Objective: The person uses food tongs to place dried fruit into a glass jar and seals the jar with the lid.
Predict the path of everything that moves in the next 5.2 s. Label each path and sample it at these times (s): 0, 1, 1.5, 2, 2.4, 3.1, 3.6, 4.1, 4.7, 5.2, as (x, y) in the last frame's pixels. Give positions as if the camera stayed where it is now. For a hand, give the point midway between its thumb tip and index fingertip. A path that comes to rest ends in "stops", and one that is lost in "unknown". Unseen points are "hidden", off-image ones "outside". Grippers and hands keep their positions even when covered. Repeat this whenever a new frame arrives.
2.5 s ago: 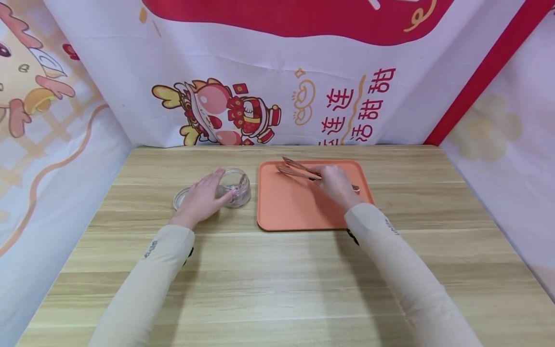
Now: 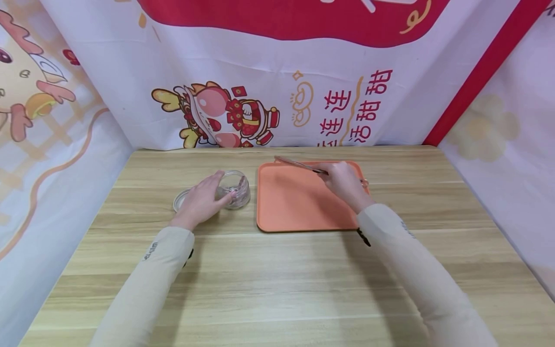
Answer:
metal food tongs: (321, 171) (301, 174) (286, 181) (281, 181) (282, 180) (301, 171) (340, 167) (379, 169) (404, 182) (411, 192)
small dried fruit piece: (279, 160) (252, 167) (240, 180) hidden hidden hidden hidden hidden hidden hidden
right hand: (309, 171) (290, 176) (278, 185) (271, 185) (272, 183) (290, 173) (326, 165) (365, 165) (391, 174) (400, 186)

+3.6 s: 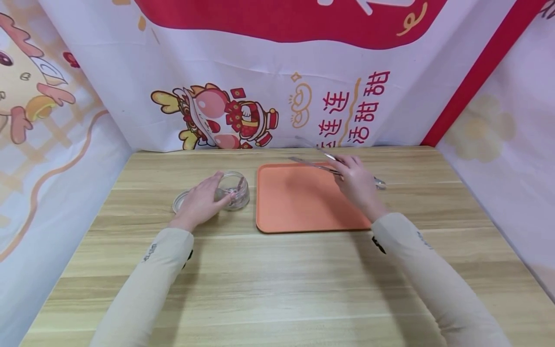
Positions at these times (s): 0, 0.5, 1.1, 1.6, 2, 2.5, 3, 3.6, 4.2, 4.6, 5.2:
metal food tongs: (338, 168) (377, 170) (402, 183) (409, 192) (409, 192) (407, 194) stops
right hand: (325, 166) (363, 165) (389, 175) (398, 187) (400, 189) (402, 190) (401, 191) (400, 194) (401, 193) (401, 192) (394, 172)

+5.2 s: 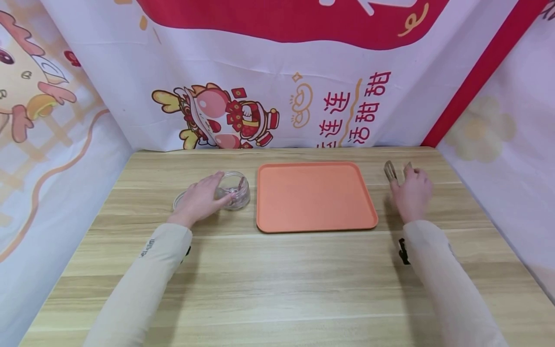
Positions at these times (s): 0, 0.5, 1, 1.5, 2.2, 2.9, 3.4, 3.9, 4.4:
right hand: (394, 173) (367, 158) (330, 157) (294, 164) (258, 182) (244, 189) (235, 191) stops

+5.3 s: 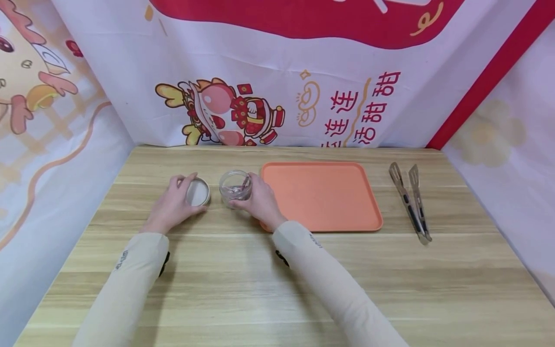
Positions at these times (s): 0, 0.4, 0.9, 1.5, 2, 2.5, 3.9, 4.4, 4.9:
round whitish jar lid: (195, 193) (197, 187) (200, 187) (207, 185) (209, 184) (218, 185) (225, 189) stops
left hand: (197, 190) (195, 183) (196, 183) (204, 181) (208, 180) (217, 182) (226, 186) (227, 188) (226, 181)

